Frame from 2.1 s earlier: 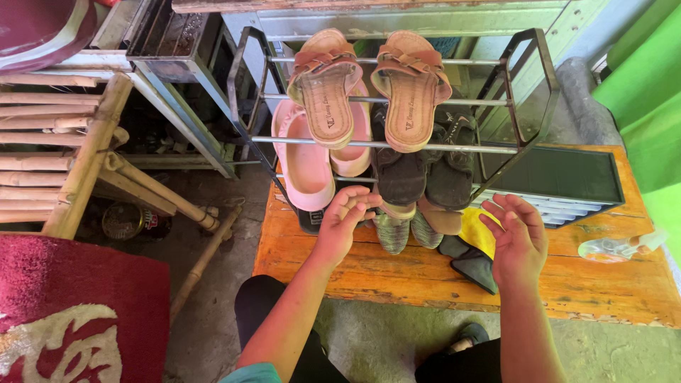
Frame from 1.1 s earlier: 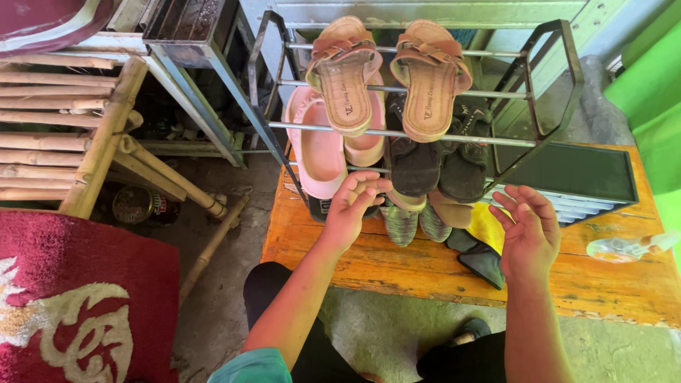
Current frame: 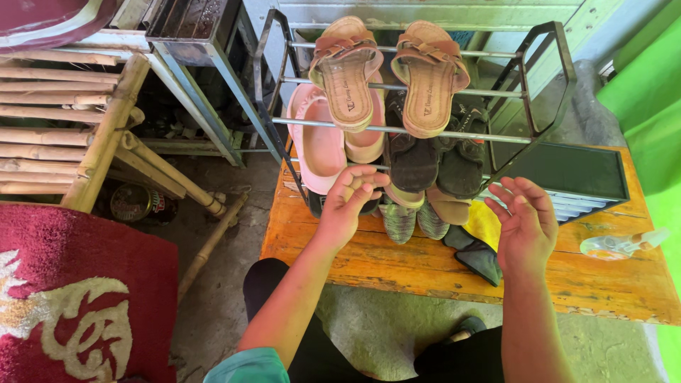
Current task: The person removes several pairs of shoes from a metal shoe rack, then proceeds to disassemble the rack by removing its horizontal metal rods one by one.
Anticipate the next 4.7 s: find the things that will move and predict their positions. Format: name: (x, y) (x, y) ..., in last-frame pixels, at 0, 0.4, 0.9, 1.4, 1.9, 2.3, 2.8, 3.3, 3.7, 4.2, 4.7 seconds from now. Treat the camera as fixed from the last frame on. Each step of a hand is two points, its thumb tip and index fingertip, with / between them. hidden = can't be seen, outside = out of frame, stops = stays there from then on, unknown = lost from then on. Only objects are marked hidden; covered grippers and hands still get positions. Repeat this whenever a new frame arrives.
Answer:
brown buckle slide sandal: (347, 74) (347, 74) (347, 74) (352, 67) (366, 69) (367, 96) (361, 201) (328, 287) (333, 256) (328, 241) (325, 245)
brown buckle slide sandal: (429, 79) (429, 79) (429, 79) (434, 74) (431, 76) (442, 114) (420, 221) (370, 287) (372, 258) (373, 242) (354, 229)
left hand: (369, 185)/(374, 171) (358, 183)/(363, 167) (350, 112)/(339, 98) (360, 82)/(315, 75) (371, 81)/(328, 57) (377, 125)/(331, 91) (369, 252)/(334, 220) (341, 307)/(341, 296) (337, 263)/(325, 258) (324, 241)/(310, 241) (351, 220)/(346, 214)
right hand: (521, 199)/(520, 181) (512, 194)/(511, 176) (486, 139)/(489, 119) (443, 90)/(469, 69) (448, 89)/(474, 53) (458, 144)/(486, 95) (441, 256)/(454, 222) (388, 313)/(391, 292) (386, 275)/(388, 272) (394, 246)/(400, 238) (464, 200)/(441, 208)

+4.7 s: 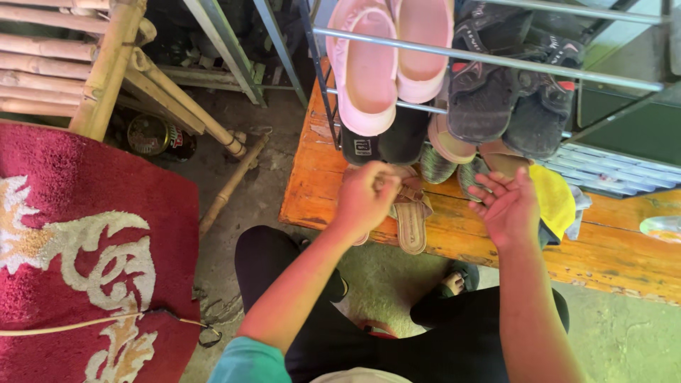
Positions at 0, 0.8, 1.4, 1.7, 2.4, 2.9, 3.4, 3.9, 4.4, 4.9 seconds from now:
brown buckle slide sandal: (360, 207) (368, 219) (368, 219) (368, 219) (368, 219) (368, 219) (368, 219) (368, 219) hidden hidden
black strap sport sandal: (483, 85) (492, 93) (490, 132) (481, 134) (426, 200) (370, 244) (375, 218) (358, 205) (364, 217) (374, 216)
black strap sport sandal: (545, 96) (548, 110) (549, 151) (552, 149) (486, 211) (423, 251) (420, 215) (411, 206) (408, 220) (415, 219)
left hand: (395, 182)/(388, 175) (471, 143)/(462, 127) (456, 196)/(456, 188) (446, 209)/(448, 200) (399, 275)/(400, 262) (364, 306)/(367, 300) (392, 265)/(390, 263) (364, 240)/(336, 235) (374, 234)/(348, 215) (384, 234)/(361, 216)
right hand: (525, 170)/(493, 177) (541, 157)/(537, 150) (521, 208)/(521, 194) (523, 225)/(525, 211) (469, 285)/(466, 278) (428, 308)/(423, 300) (438, 255)/(432, 250) (415, 233)/(424, 224) (405, 246)/(406, 239) (411, 246)/(423, 241)

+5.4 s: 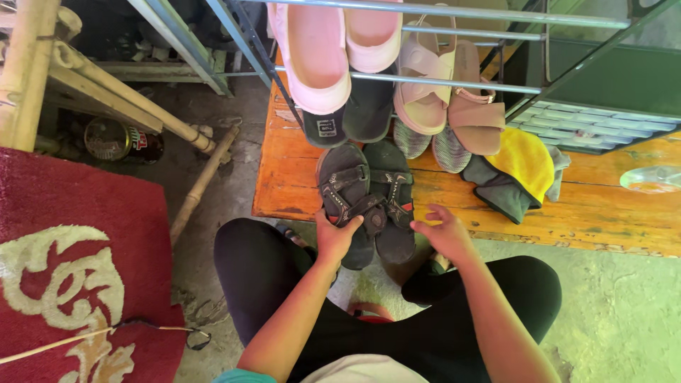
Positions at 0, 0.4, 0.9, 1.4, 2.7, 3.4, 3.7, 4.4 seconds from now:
black strap sport sandal: (347, 200) (351, 198) (365, 184) (365, 184) (365, 184) (365, 184) (365, 184) (375, 211)
black strap sport sandal: (390, 200) (396, 200) (409, 180) (409, 180) (409, 180) (409, 180) (409, 180) (423, 211)
yellow and grey cloth: (518, 170) (518, 170) (534, 155) (526, 171) (621, 203) stops
black mini drawer organizer: (596, 101) (596, 101) (596, 101) (596, 101) (596, 101) (650, 66) (625, 69) (625, 69)
left hand: (360, 218)/(334, 208) (361, 215)/(332, 195) (497, 212)/(494, 173) (527, 204)/(529, 150) (483, 209)/(477, 182) (486, 212)/(483, 181) (370, 209)/(345, 193) (378, 216)/(350, 198)
right hand: (413, 225)/(431, 206) (401, 220)/(413, 207) (515, 178)/(568, 160) (533, 184)/(542, 173) (559, 131)/(604, 99) (623, 91)/(679, 50) (532, 168)/(541, 164) (422, 221)/(425, 214)

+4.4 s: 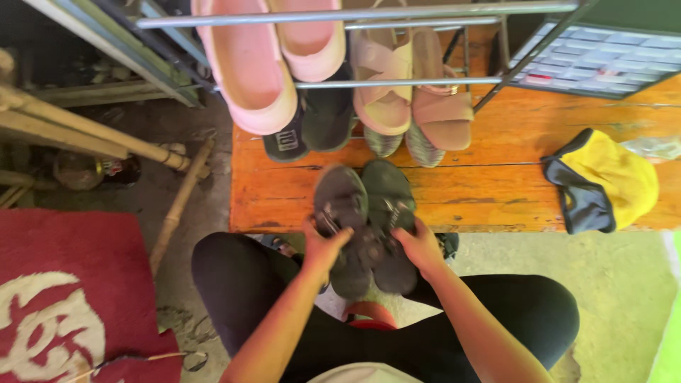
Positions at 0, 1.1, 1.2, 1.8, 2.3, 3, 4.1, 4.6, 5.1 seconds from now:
black strap sport sandal: (344, 226) (510, 125) (514, 126) (498, 139) stops
black strap sport sandal: (390, 223) (541, 154) (542, 156) (525, 212) stops
pink clog: (247, 62) (247, 62) (247, 62) (247, 62) (222, 62) (255, 106) (534, 149) (526, 123) (516, 127)
pink clog: (311, 30) (311, 30) (311, 30) (311, 30) (311, 30) (337, 65) (598, 162) (582, 142) (570, 147)
left hand: (348, 230)/(319, 212) (516, 169)/(485, 116) (515, 172)/(485, 120) (385, 214)/(353, 169) (218, 136)/(219, 133) (267, 182)/(261, 169) (514, 196)/(498, 179) (510, 168)/(492, 149) (517, 196)/(506, 135)
right hand: (395, 229)/(399, 219) (546, 162)/(565, 154) (548, 164)/(562, 157) (471, 179)/(506, 153) (335, 53)/(358, 35) (378, 120)/(384, 91) (580, 217)/(596, 203) (570, 191)/(584, 176) (546, 181)/(584, 165)

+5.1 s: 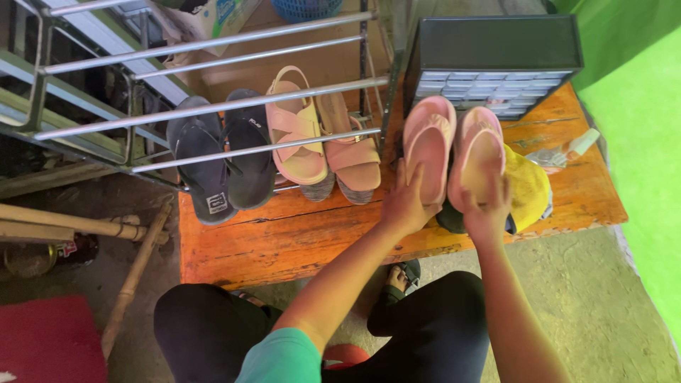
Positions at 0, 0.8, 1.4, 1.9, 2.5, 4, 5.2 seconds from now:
pink clog: (428, 151) (414, 159) stops
pink clog: (478, 160) (464, 175) stops
black flip-flop: (202, 160) (202, 160) (202, 160) (203, 169) (198, 187) (222, 278) (446, 192)
black flip-flop: (249, 149) (249, 149) (249, 149) (245, 157) (241, 169) (274, 254) (490, 191)
left hand: (439, 210)/(418, 160) (307, 244)/(283, 223) (195, 225)/(187, 222) (207, 219)/(207, 214) (216, 243)/(208, 238) (257, 325)/(239, 310) (440, 263)/(415, 225)
right hand: (464, 192)/(491, 174) (398, 221)/(434, 193) (273, 210)/(278, 208) (257, 199)/(261, 200) (258, 221)/(258, 216) (296, 323)/(292, 306) (462, 245)/(468, 231)

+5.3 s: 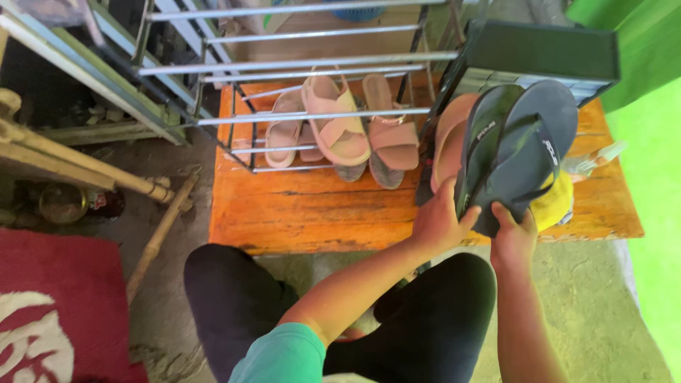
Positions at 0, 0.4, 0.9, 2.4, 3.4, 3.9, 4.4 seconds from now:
black flip-flop: (485, 151) (481, 118) (483, 120) (469, 119) stops
black flip-flop: (529, 154) (532, 139) (518, 150) (515, 145) stops
beige cross-strap sandal: (335, 119) (335, 119) (335, 119) (335, 119) (322, 108) (323, 137) (332, 189)
yellow and grey cloth: (553, 202) (553, 202) (553, 202) (553, 202) (569, 209) (607, 234) (604, 241)
left hand: (477, 212)/(455, 177) (470, 184)/(459, 139) (470, 174)/(444, 124) (334, 161)/(330, 164) (323, 147)/(320, 146) (320, 180)/(318, 176) (327, 238)/(323, 229)
right hand: (497, 205)/(505, 192) (525, 177)/(524, 186) (497, 193)/(525, 184) (464, 181)/(474, 172) (572, 206)/(587, 194) (628, 240)/(628, 209) (610, 236)/(621, 221)

